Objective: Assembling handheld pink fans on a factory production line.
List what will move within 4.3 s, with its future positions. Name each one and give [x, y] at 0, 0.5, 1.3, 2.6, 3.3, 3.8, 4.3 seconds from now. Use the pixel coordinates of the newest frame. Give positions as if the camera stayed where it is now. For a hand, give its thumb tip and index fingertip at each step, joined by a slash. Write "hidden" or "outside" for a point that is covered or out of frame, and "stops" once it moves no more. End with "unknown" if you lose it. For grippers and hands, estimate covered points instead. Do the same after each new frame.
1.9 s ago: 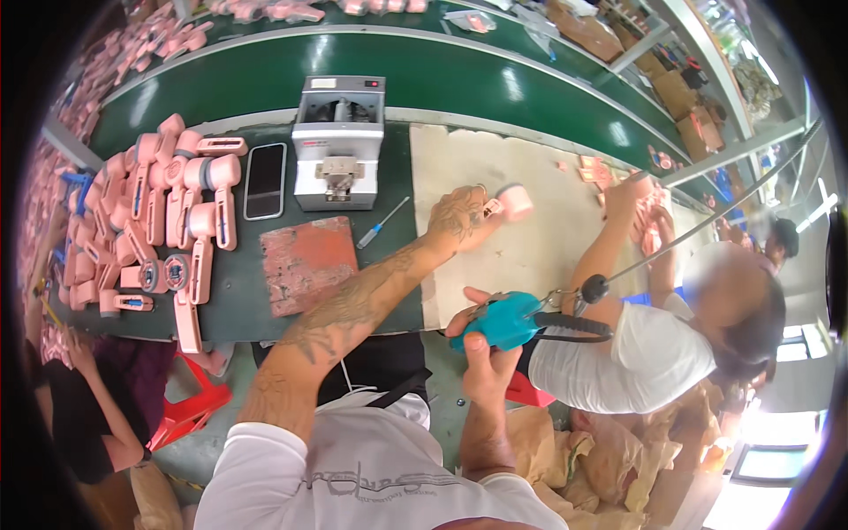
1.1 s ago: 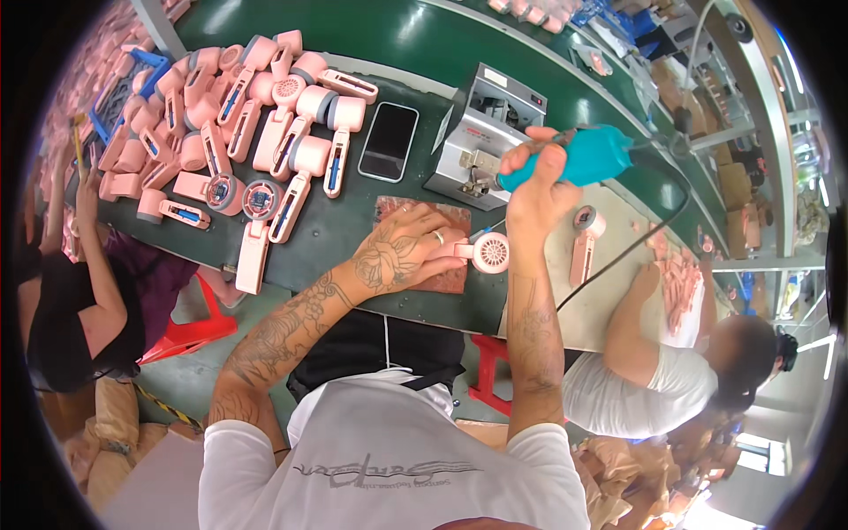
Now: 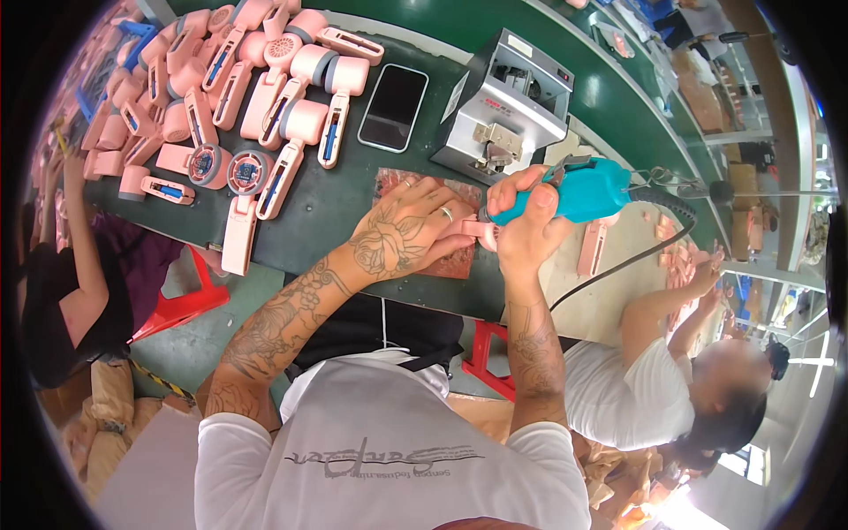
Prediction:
teal electric screwdriver: [576, 193] [610, 160] [590, 229] [582, 316] [577, 354] [583, 342] [598, 267]
pink handheld fan: [474, 232] [484, 230] [476, 229] [195, 43] hidden hidden hidden
pink handheld fan: [594, 242] [594, 242] [594, 242] [594, 242] [607, 232] [584, 250] [480, 264]
left hand: [464, 243]/[461, 214] [458, 234]/[464, 214] [455, 234]/[461, 214] [196, 85]/[179, 58] [603, 261]/[590, 232] [558, 250]/[560, 235] [456, 262]/[453, 239]
right hand: [544, 187]/[520, 182] [573, 136]/[551, 126] [559, 225]/[530, 195] [592, 336]/[544, 285] [556, 372]/[532, 319] [567, 352]/[547, 309] [580, 281]/[539, 216]

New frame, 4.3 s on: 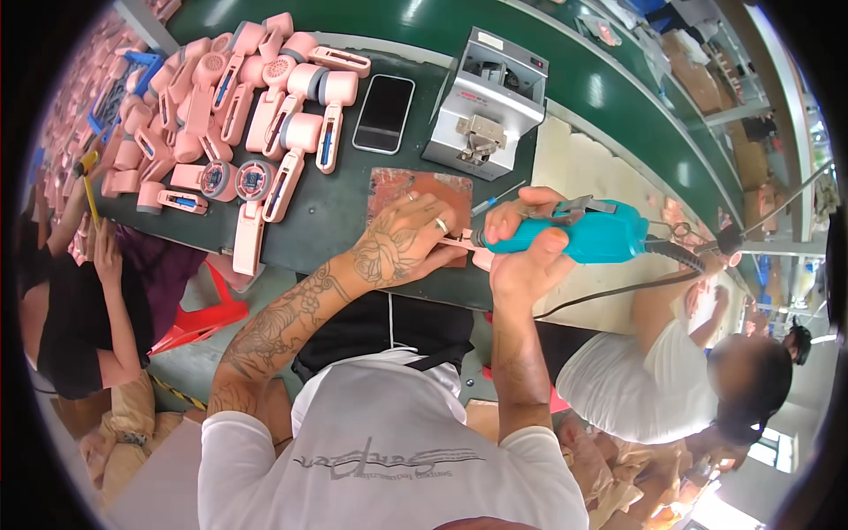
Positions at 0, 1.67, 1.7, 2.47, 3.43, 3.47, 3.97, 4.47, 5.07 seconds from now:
teal electric screwdriver: [583, 233] [568, 107] [565, 104] [566, 162] [560, 115] [562, 116] [574, 191] [566, 192] [634, 210]
pink handheld fan: [474, 250] [470, 218] [469, 216] [464, 211] [466, 217] [467, 216] [460, 208] [461, 208] [471, 240]
left hand: [454, 252]/[449, 230] [467, 229]/[469, 204] [468, 231]/[470, 205] [465, 231]/[462, 200] [462, 223]/[465, 207] [462, 222]/[465, 206] [459, 218]/[463, 200] [459, 221]/[463, 205] [465, 246]/[474, 227]
right hand: [560, 245]/[521, 193] [533, 92]/[515, 95] [528, 90]/[512, 93] [528, 147]/[512, 149] [524, 96]/[512, 97] [526, 98]/[512, 101] [530, 184]/[517, 169] [525, 188]/[509, 188] [625, 193]/[595, 168]

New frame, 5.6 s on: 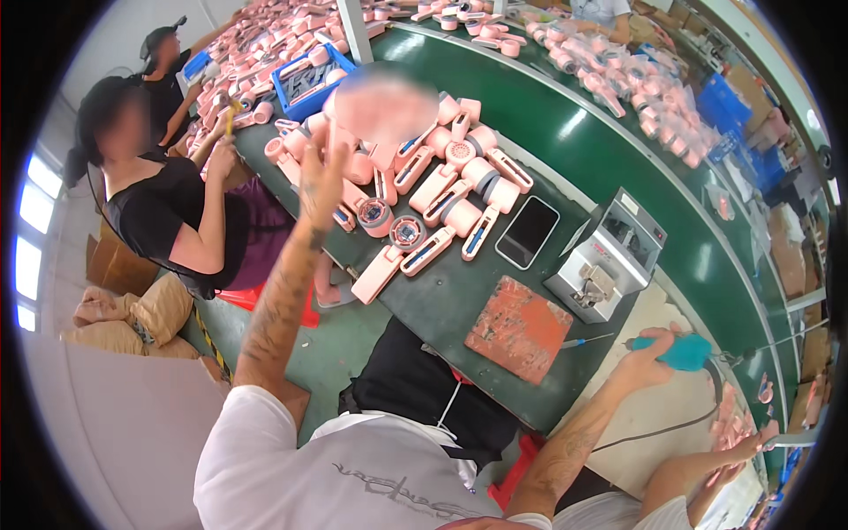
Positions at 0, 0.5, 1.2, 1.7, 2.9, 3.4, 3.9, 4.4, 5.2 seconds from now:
teal electric screwdriver: [676, 350] [669, 349] [659, 344] [651, 338] [656, 354] [658, 344] [648, 337] stops
pink handheld fan: [331, 132] [335, 112] hidden hidden hidden hidden hidden hidden hidden
left hand: [346, 144]/[335, 127] [352, 132]/[350, 114] [448, 327]/[458, 305] [463, 304]/[468, 290] [418, 266]/[575, 287] [387, 331]/[622, 363] [417, 400]/[539, 402] [424, 418]/[543, 407] [423, 435]/[543, 414]
right hand: [672, 333]/[653, 334] [664, 332]/[651, 328] [641, 325]/[647, 316] [635, 323]/[636, 315] [642, 337]/[645, 326] [643, 327]/[648, 319] [633, 323]/[636, 315] stops

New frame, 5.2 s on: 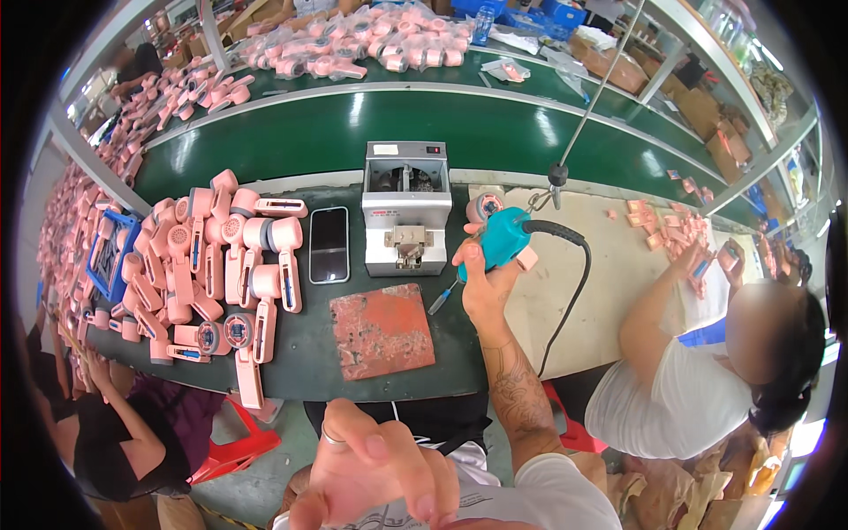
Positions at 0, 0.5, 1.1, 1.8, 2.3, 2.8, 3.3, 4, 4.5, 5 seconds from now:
teal electric screwdriver: [500, 240] [499, 244] [563, 332] [577, 338] [554, 349] [516, 329] [527, 346] [471, 203] [469, 217] [465, 248]
pink handheld fan: [493, 216] [493, 216] [496, 222] [531, 234] [474, 304] [421, 324] [428, 335] [424, 325] [422, 316] [419, 320]
left hand: [279, 514]/[357, 440] [300, 508]/[378, 443] [514, 254]/[502, 227] [521, 257]/[518, 230] [461, 323]/[465, 307] [407, 345]/[410, 321] [418, 357]/[412, 328] [422, 337]/[417, 310] [421, 336]/[412, 306] [421, 337]/[410, 310]
right hand: [470, 244]/[471, 228] [462, 248]/[469, 229] [534, 331]/[535, 312] [547, 339]/[548, 317] [515, 359]/[522, 332] [493, 349]/[469, 310] [515, 363]/[484, 320] [433, 206]/[424, 206] [421, 220]/[415, 224] [425, 258]/[425, 254]

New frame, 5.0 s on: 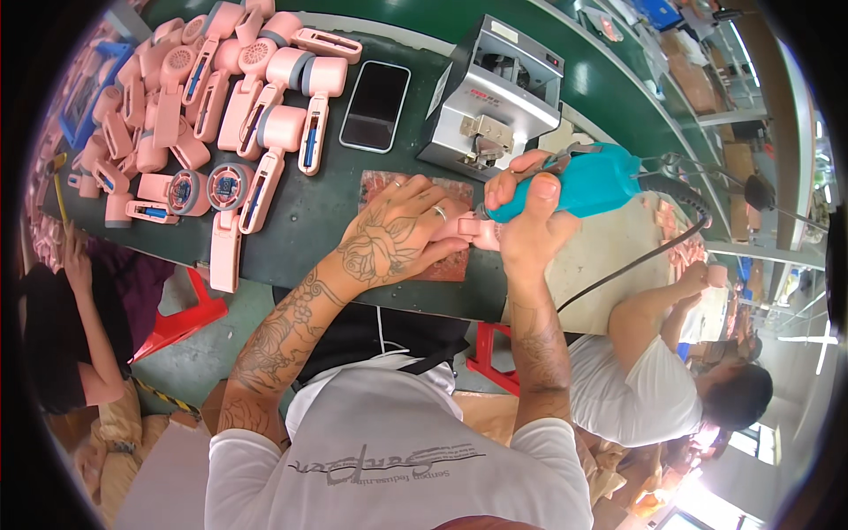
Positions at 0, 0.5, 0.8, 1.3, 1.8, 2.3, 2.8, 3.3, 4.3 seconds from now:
teal electric screwdriver: [580, 184] [577, 176] [602, 133] [609, 213] [586, 218] [586, 228] [632, 240] [603, 229] [583, 232]
pink handheld fan: [473, 231] [472, 230] [476, 226] [478, 227] [473, 225] [478, 225] [403, 204] [228, 87] [232, 103]
left hand: [457, 247]/[452, 212] [459, 245]/[455, 213] [451, 231]/[457, 205] [451, 234]/[457, 209] [448, 234]/[455, 209] [462, 236]/[469, 206] [371, 238]/[381, 217] [218, 136]/[217, 100] [511, 194]/[514, 173]
right hand: [544, 175]/[517, 164] [541, 163]/[517, 163] [565, 109]/[539, 104] [588, 207]/[543, 171] [556, 224]/[526, 191] [552, 231]/[530, 209] [649, 236]/[623, 205] [592, 215]/[592, 197] [563, 224]/[562, 206]

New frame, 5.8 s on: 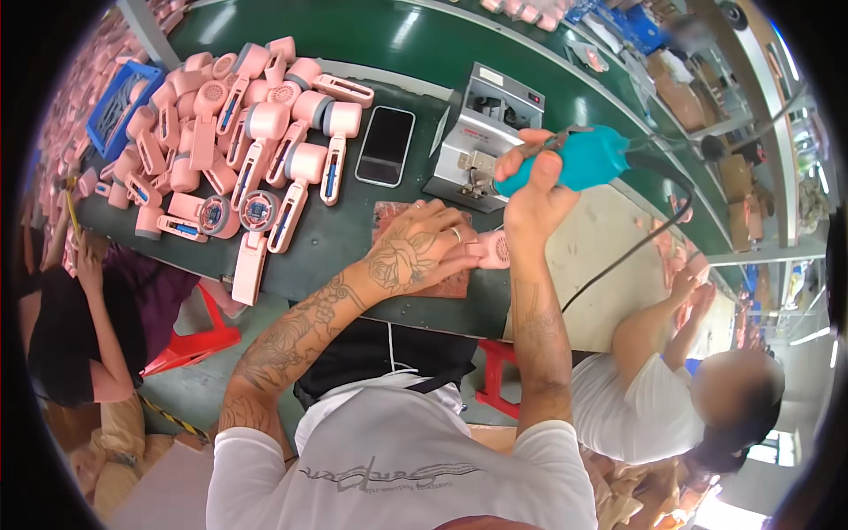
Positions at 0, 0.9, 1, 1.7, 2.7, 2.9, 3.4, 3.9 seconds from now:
teal electric screwdriver: [575, 160] [560, 195] [561, 194] [571, 152] [566, 219] [562, 213] [626, 252] [588, 267]
pink handheld fan: [480, 250] [473, 245] [473, 244] [474, 241] [473, 242] [467, 237] [453, 271] [121, 193]
left hand: [471, 264]/[465, 239] [463, 256]/[461, 225] [462, 256]/[460, 225] [456, 244]/[466, 222] [455, 247]/[466, 221] [453, 241]/[460, 220] [437, 290]/[447, 268] [140, 215]/[126, 203]
right hand: [551, 149]/[526, 139] [527, 188]/[508, 183] [527, 188]/[508, 185] [535, 135]/[520, 132] [536, 218]/[510, 211] [524, 217]/[507, 210] [656, 256]/[623, 226] [587, 268]/[567, 237]

